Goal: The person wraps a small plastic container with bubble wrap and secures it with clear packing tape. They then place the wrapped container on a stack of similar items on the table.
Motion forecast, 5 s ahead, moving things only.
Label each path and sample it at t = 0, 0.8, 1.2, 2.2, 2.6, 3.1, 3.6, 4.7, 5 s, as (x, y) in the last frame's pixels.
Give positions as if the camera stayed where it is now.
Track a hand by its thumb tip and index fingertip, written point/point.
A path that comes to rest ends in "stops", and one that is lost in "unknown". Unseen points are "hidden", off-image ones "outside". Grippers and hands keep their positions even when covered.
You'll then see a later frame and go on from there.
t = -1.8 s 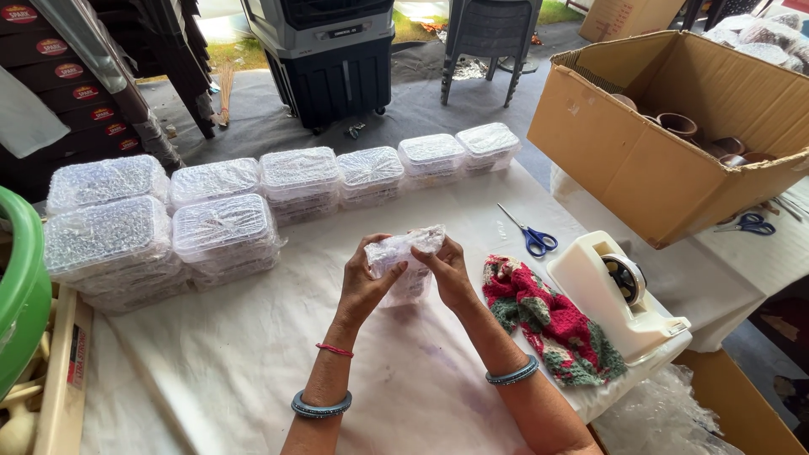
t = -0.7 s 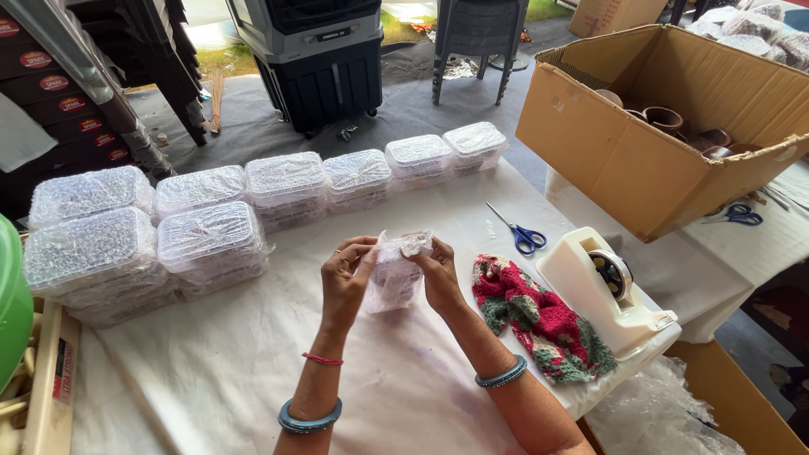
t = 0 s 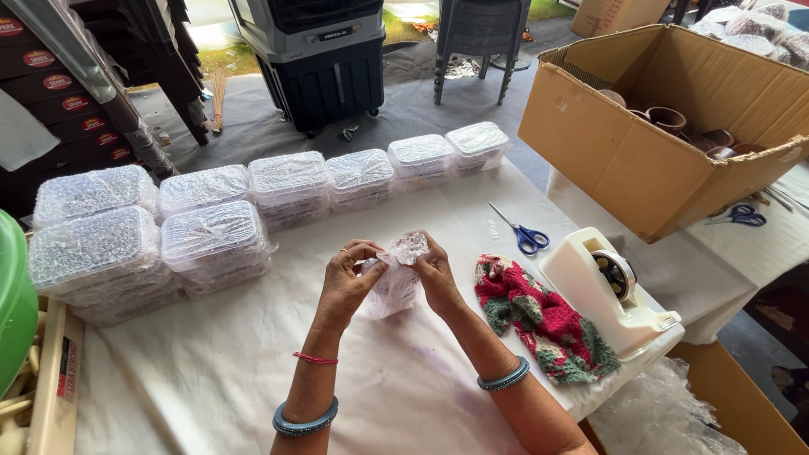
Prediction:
left hand: (389, 264)/(387, 257) (380, 254)/(376, 252) (379, 263)/(384, 248) (391, 260)/(387, 255) (380, 249)/(375, 251) (378, 250)/(373, 252) (371, 248)/(367, 252) (381, 264)/(382, 254) (383, 264)/(383, 256)

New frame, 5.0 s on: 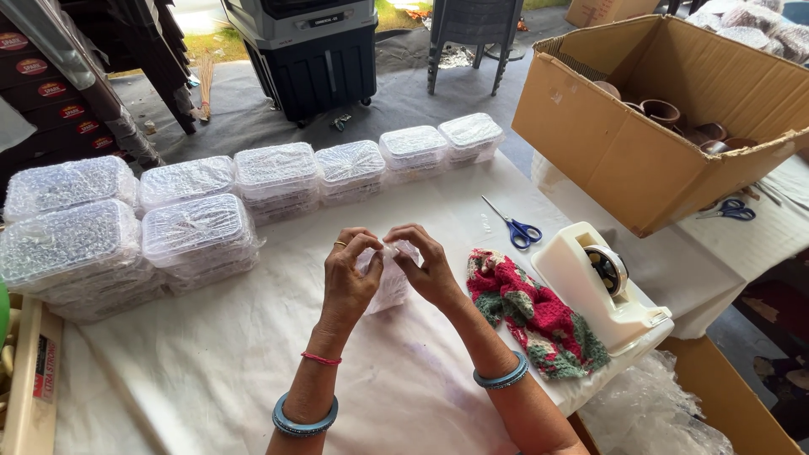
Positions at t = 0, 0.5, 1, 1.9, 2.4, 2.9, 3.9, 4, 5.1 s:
small bubble-wrapped plastic container: (389, 276) (389, 276) (385, 270) (382, 267) (380, 268) (374, 267) (374, 273) stops
left hand: (381, 256)/(381, 248) (395, 269)/(391, 240) (381, 260)/(379, 237) (381, 261)/(376, 228) (380, 247)/(367, 243) (361, 249)/(354, 244) (371, 258)/(354, 249) (371, 258)/(352, 249) (369, 265)/(349, 251)
right hand: (395, 255)/(390, 241) (401, 251)/(398, 248) (402, 244)/(399, 247) (392, 252)/(390, 269) (386, 251)/(394, 270) (384, 253)/(396, 252) (388, 269)/(398, 242) (413, 289)/(420, 265) (636, 295)/(632, 297)

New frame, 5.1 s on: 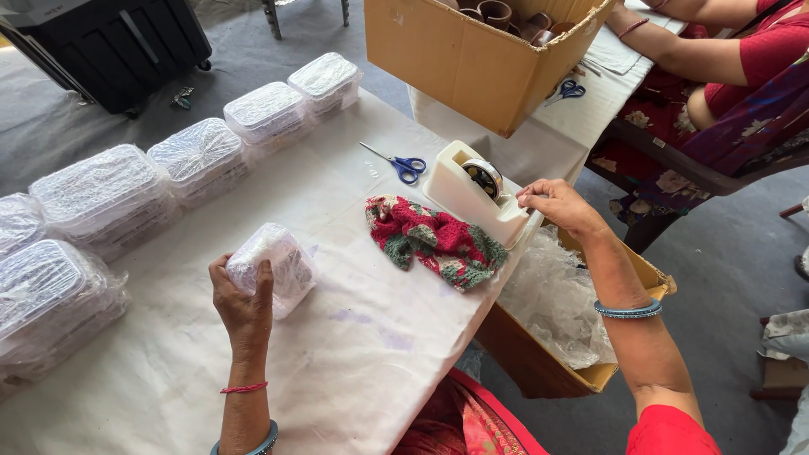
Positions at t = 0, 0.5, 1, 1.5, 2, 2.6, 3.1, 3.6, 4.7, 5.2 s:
strip of clear packing tape: (513, 196) (536, 202) (534, 216) (468, 237) (279, 287) (280, 261) (274, 261) hidden hidden hidden
right hand: (521, 200)/(519, 202) (547, 208)/(546, 217) (536, 218)/(535, 224) (475, 238)/(480, 232) (295, 296)/(282, 288) (292, 273)/(276, 250) (291, 278)/(270, 247) (295, 284)/(281, 233) (300, 293)/(290, 239) (303, 295)/(288, 244)

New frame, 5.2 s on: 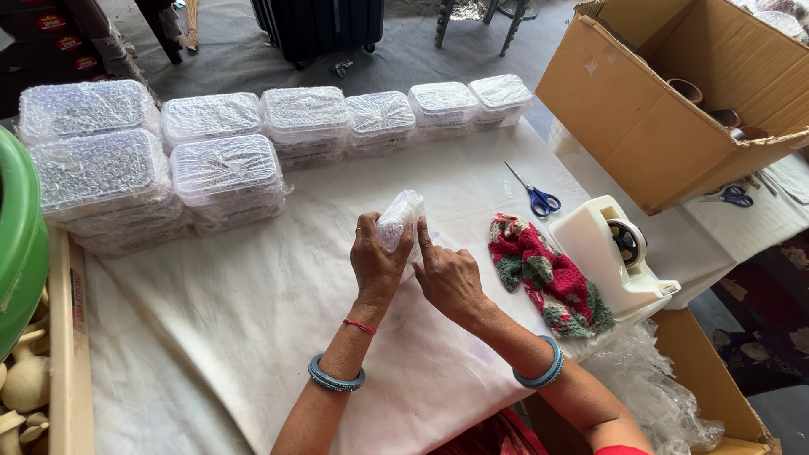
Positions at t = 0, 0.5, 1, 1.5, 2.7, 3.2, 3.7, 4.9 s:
left hand: (410, 225)/(382, 220) (408, 224)/(381, 218) (408, 224)/(380, 217) (407, 224)/(379, 217) (419, 229)/(386, 209) (416, 229)/(393, 207) (423, 236)/(396, 206) (404, 213)/(396, 211)
right hand: (414, 266)/(427, 217) (430, 268)/(429, 234) (413, 256)/(426, 207) (418, 256)/(422, 208) (419, 258)/(419, 239) (417, 263)/(422, 262) (410, 266)/(415, 258) (417, 267)/(420, 219)

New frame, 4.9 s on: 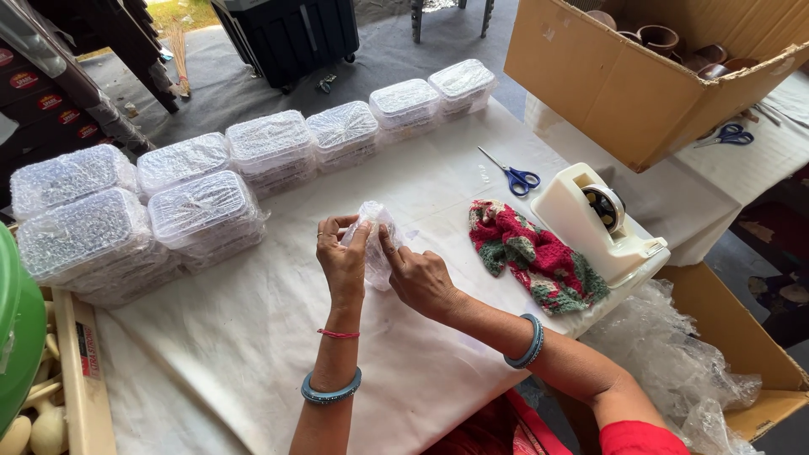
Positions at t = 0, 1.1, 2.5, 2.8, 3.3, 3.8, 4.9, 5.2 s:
left hand: (366, 224)/(360, 223) (367, 226)/(359, 224) (352, 232)/(356, 225) (338, 228)/(348, 220) (308, 231)/(330, 220) (321, 238)/(331, 234) (302, 229)/(312, 209) (293, 237)/(307, 214)
right hand: (396, 271)/(386, 226) (392, 230)/(393, 238) (381, 242)/(382, 227) (381, 249)/(379, 231) (378, 247)/(388, 217) (411, 234)/(398, 223) (391, 226)/(387, 212) (396, 218)/(396, 197)

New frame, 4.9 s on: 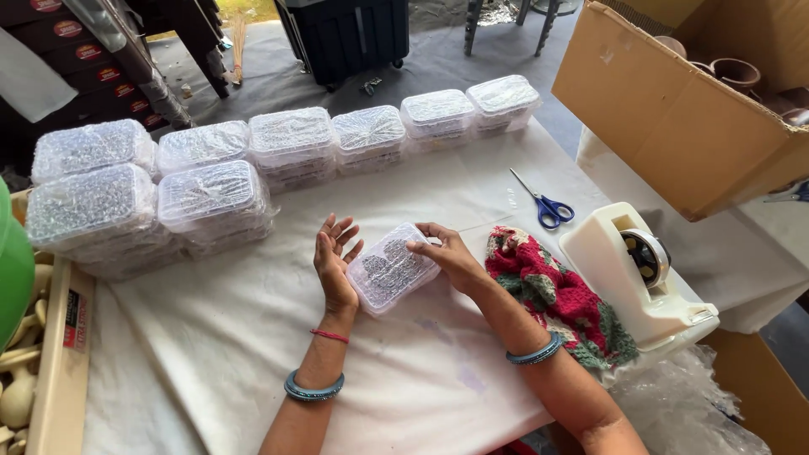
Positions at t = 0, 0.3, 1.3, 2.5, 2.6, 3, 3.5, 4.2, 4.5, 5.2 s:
small bubble-wrapped plastic container: (392, 268) (390, 252) (383, 257) (381, 251) (382, 251) (407, 229) (344, 212) (321, 218) stops
left hand: (320, 234)/(334, 215) (309, 241)/(328, 219) (339, 236)/(338, 221) (346, 239)/(349, 234) (346, 240)/(349, 233) (353, 240)/(335, 226) (389, 260)/(374, 236) (391, 257)/(383, 241) (387, 256)/(384, 245) (389, 259)/(388, 254)
right hand: (410, 244)/(409, 228) (416, 236)/(420, 214) (417, 232)/(402, 245) (414, 249)/(408, 261) (415, 249)/(409, 260) (436, 230)/(434, 225) (374, 204)/(377, 209) (339, 234)/(352, 199) (336, 232)/(351, 214) (353, 232)/(348, 206)

